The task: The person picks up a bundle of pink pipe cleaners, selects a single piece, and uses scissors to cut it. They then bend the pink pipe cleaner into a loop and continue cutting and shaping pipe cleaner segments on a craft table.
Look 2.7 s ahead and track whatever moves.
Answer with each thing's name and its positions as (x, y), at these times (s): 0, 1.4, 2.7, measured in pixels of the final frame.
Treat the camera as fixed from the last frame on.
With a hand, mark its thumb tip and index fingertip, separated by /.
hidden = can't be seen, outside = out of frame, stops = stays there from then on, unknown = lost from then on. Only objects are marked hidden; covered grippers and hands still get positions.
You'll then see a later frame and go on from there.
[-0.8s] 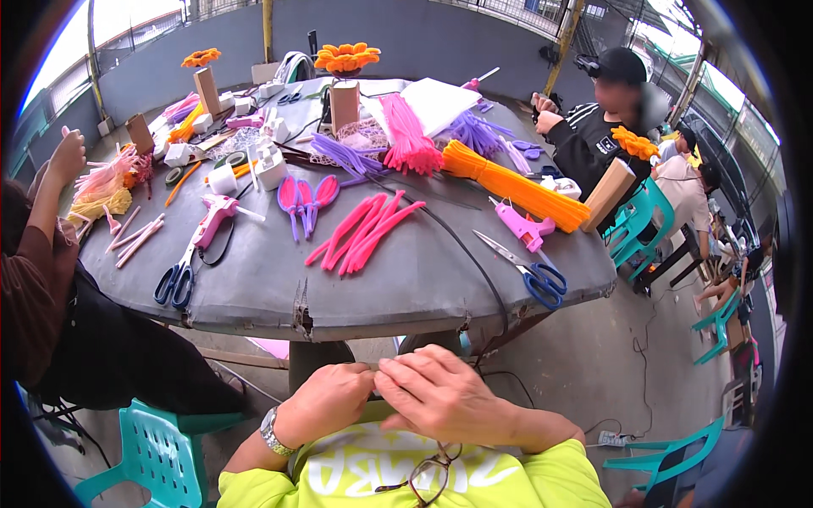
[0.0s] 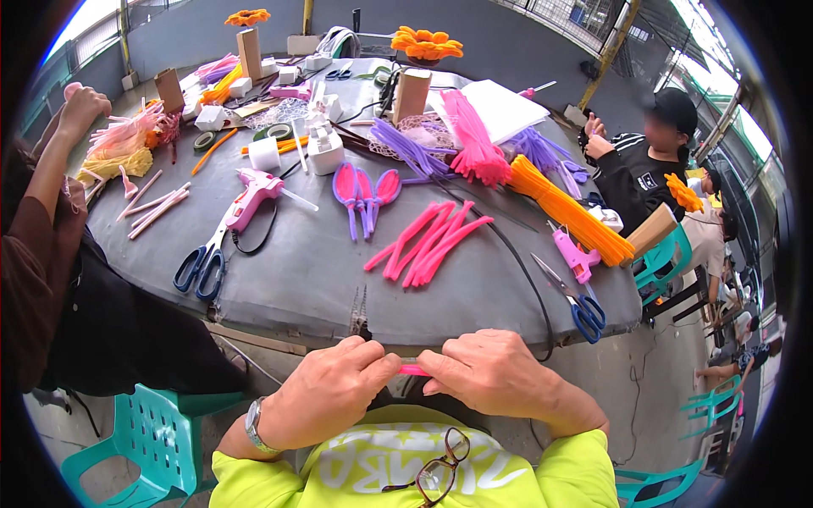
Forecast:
pink pipe cleaner: (413, 370) (404, 310) (448, 289)
left hand: (377, 380)/(395, 365) (357, 337)/(366, 316) (414, 297)/(410, 290)
right hand: (433, 382)/(431, 363) (450, 310)/(439, 291) (482, 288)/(483, 281)

